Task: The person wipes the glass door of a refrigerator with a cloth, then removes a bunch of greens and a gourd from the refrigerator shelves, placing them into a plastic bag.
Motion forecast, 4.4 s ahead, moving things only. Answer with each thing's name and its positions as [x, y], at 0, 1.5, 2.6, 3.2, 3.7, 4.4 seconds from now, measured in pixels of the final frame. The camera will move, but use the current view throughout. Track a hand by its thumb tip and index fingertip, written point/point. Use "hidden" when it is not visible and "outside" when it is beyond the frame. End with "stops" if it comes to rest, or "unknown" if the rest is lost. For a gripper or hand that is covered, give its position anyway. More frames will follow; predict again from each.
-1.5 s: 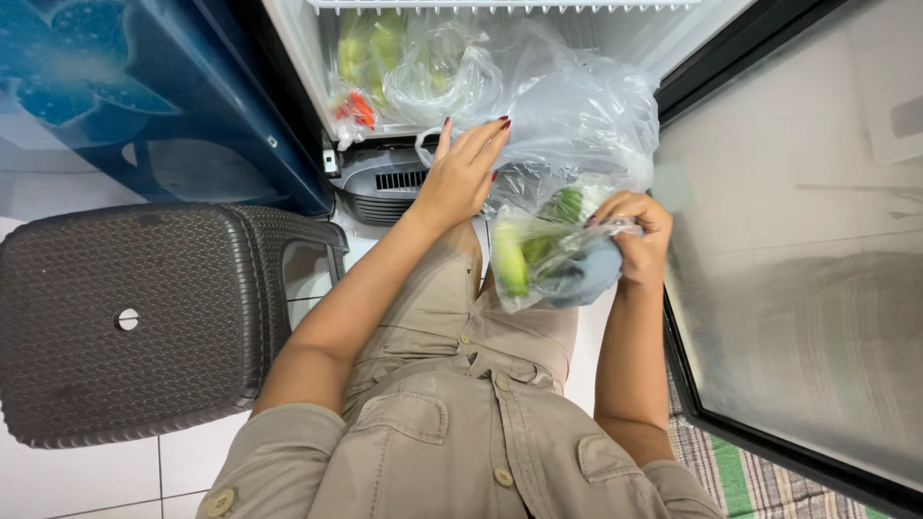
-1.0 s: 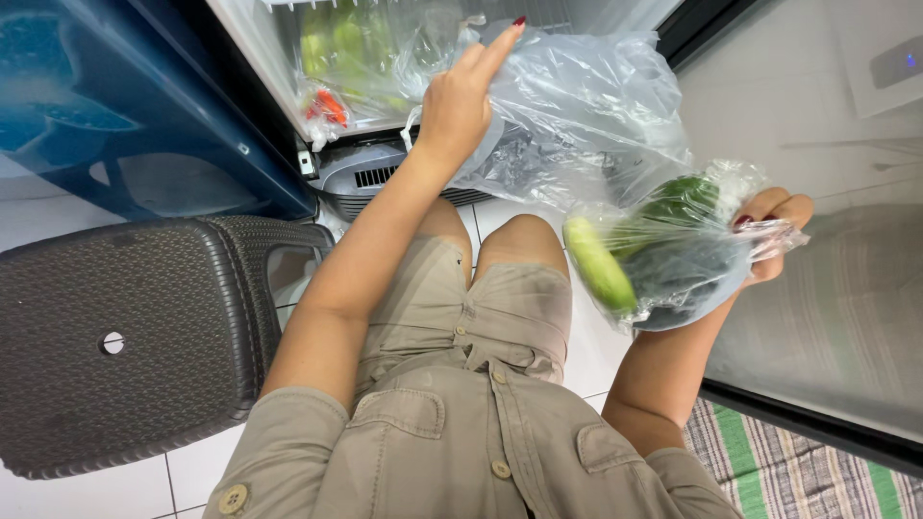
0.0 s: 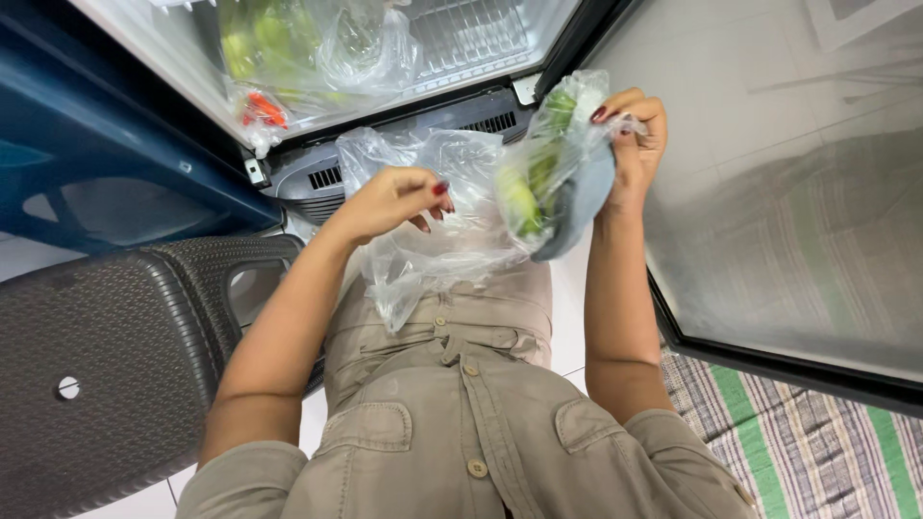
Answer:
blue-grey cloth: [580, 202] [485, 266] [491, 127] [380, 162] [401, 161] [529, 143]
large translucent plastic bag: [425, 216] [443, 208] stops
bagged green gourd and cucumbers: [542, 166] [441, 145] [481, 16] [461, 33] stops
left hand: [439, 199]/[447, 210] [449, 191]/[429, 128] [287, 107]/[279, 41] [323, 95]/[292, 9] [324, 108]/[327, 63] [322, 127]/[307, 46]
right hand: [621, 124]/[622, 123] [465, 187]/[464, 153] [466, 52]/[523, 15] [337, 79]/[325, 46] [403, 79]/[385, 71] [485, 61]/outside

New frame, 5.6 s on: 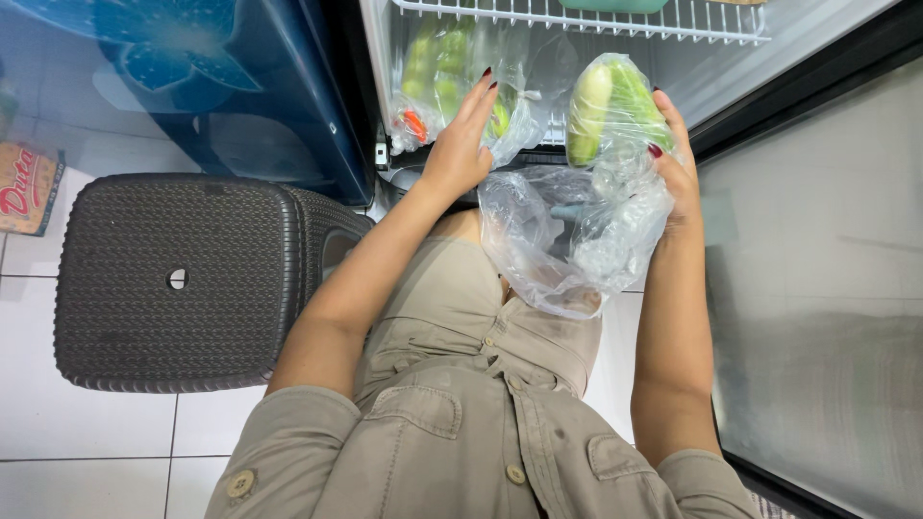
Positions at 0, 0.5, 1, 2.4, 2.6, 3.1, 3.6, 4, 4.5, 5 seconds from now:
blue-grey cloth: [606, 223] [587, 225] [571, 232] [560, 255] [558, 250] [575, 275] [560, 294] [559, 288] [544, 267] [522, 244]
bagged green gourd and cucumbers: [614, 110] [603, 112] [575, 119] [569, 142] [596, 137] [588, 148] [578, 158] [600, 170] [593, 149] [537, 120]
left hand: [477, 149]/[496, 90] [461, 160]/[491, 112] [467, 161]/[496, 115] [512, 153]/[503, 102] [559, 161]/[557, 96] [572, 150]/[576, 135] [562, 150]/[564, 137] [586, 193]/[584, 145] [565, 191]/[571, 146] [469, 97]/[498, 67]
right hand: [646, 151]/[654, 93] [635, 152]/[641, 97] [616, 159]/[616, 104] [607, 187]/[599, 128] [617, 195]/[632, 136] [578, 205]/[628, 148] [538, 229]/[630, 163] [562, 221]/[598, 172] [575, 196]/[602, 150] [566, 159]/[552, 137]

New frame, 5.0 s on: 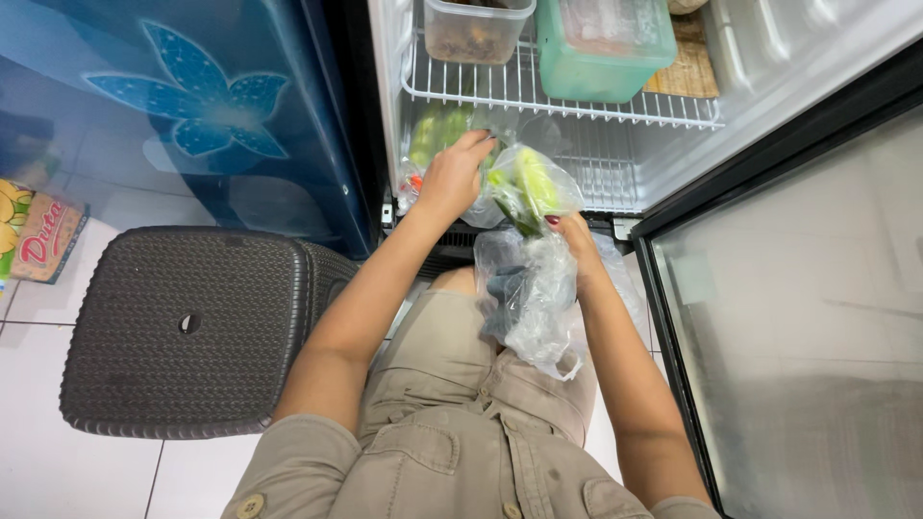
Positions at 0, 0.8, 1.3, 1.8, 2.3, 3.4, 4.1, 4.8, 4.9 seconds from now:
blue-grey cloth: [516, 296] [496, 252] [449, 251] [456, 247] [468, 249] [496, 235] [489, 227] [467, 235] [468, 238]
bagged green gourd and cucumbers: [529, 185] [496, 148] [487, 136] [485, 138] [485, 163] [466, 136] [484, 130] stops
left hand: [469, 164]/[495, 140] [473, 166]/[479, 125] [479, 163]/[480, 160] [484, 158]/[485, 155] [453, 189]/[458, 159] [414, 203]/[384, 155] [463, 231]/[426, 180] [461, 215]/[442, 189] [464, 215]/[446, 188]
right hand: [556, 218]/[543, 199] [515, 159]/[502, 151] [495, 157]/[515, 116] [498, 169]/[497, 141] [530, 164]/[535, 145] [478, 168]/[485, 113] [481, 144]/[528, 100] [544, 313]/[564, 269] [565, 300]/[578, 272]

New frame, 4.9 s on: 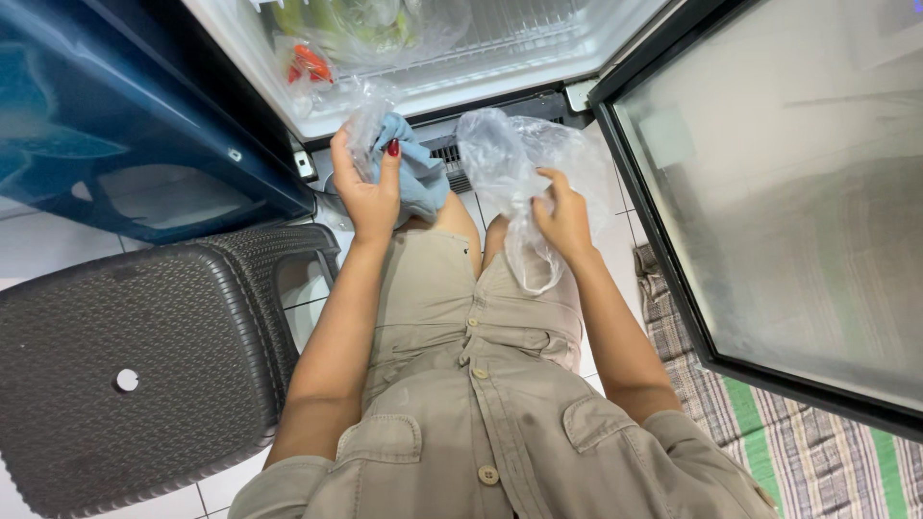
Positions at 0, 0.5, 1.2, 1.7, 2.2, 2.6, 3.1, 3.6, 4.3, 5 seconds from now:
blue-grey cloth: [408, 173] [492, 229] [364, 270] [385, 266] [394, 249] [401, 254] [417, 258] [513, 262] [869, 323] outside
large translucent plastic bag: [522, 180] [543, 114] [392, 183] [392, 168] [406, 147] [420, 165] [449, 148] [504, 133] outside hidden
small bag of red chilies: [309, 65] [309, 65] [308, 65] [397, 32] [434, 32] [462, 32] [494, 31] stops
left hand: [394, 146]/[360, 119] [495, 198]/[463, 118] [324, 246]/[324, 220] [311, 237]/[319, 206] [312, 215]/[329, 185] [317, 220]/[336, 194] [349, 212]/[367, 188] [495, 175]/[493, 163] outside unknown
right hand: [535, 203]/[542, 167] [555, 176]/[531, 166] [341, 71]/[309, 55] [430, 39]/[413, 29] [540, 118]/[537, 108] [493, 253]/[493, 249] [497, 191]/[504, 160] [528, 183]/[505, 151] unknown

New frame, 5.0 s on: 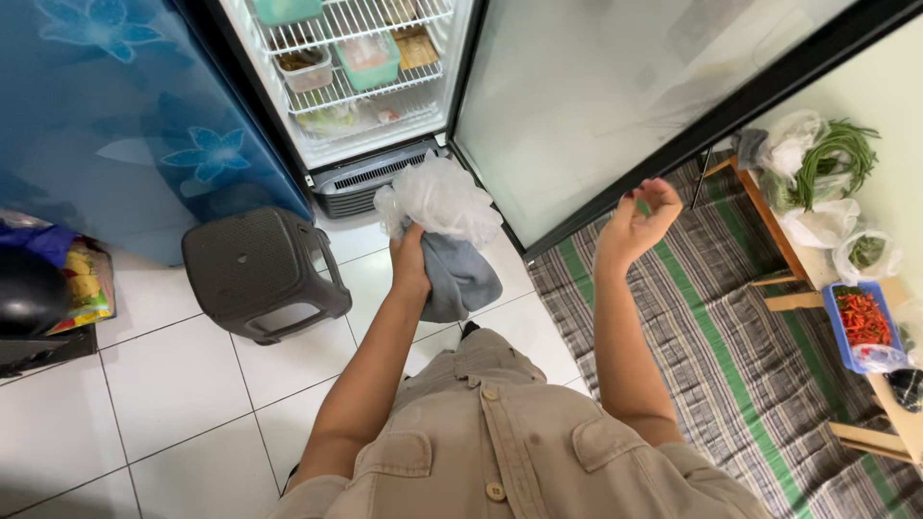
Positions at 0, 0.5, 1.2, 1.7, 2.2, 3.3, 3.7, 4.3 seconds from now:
blue-grey cloth: [457, 277] [522, 283] [537, 291] [462, 301] [392, 321] [418, 211] [433, 186] [409, 183]
large translucent plastic bag: [444, 199] [507, 213] [508, 224] [420, 242] [339, 264] [367, 158] [385, 131] [358, 123]
black-framed glass refrigerator door: [606, 94] [582, 93] [556, 69] [483, 74] [429, 49] outside outside outside
left hand: [421, 211]/[415, 199] [489, 227]/[479, 216] [500, 243]/[485, 234] [406, 260]/[400, 252] [321, 288]/[325, 277] [352, 173]/[356, 172] [373, 148]/[374, 145] [346, 139]/[344, 138]
right hand: [630, 191]/[650, 177] [741, 128]/[732, 106] [683, 142]/[650, 134] [532, 166]/[533, 150] [382, 134]/[409, 117] outside [386, 20]/outside outside

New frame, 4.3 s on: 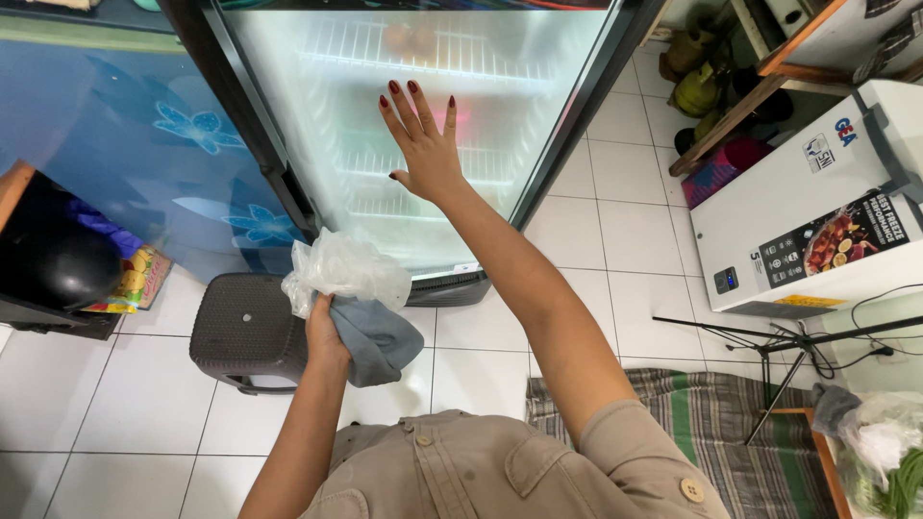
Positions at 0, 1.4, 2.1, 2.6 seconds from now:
blue-grey cloth: [375, 340] [382, 312] [371, 348] [317, 394]
large translucent plastic bag: [350, 270] [352, 245] [323, 296] [239, 373]
black-framed glass refrigerator door: [418, 137] [440, 121] [427, 120] [427, 120]
left hand: [327, 284]/[336, 277] [332, 261]/[339, 256] [316, 315]/[319, 315] [245, 389]/[249, 385]
right hand: [390, 176]/[380, 97] [396, 154]/[380, 73] [372, 197]/[381, 138] [325, 336]/[315, 364]

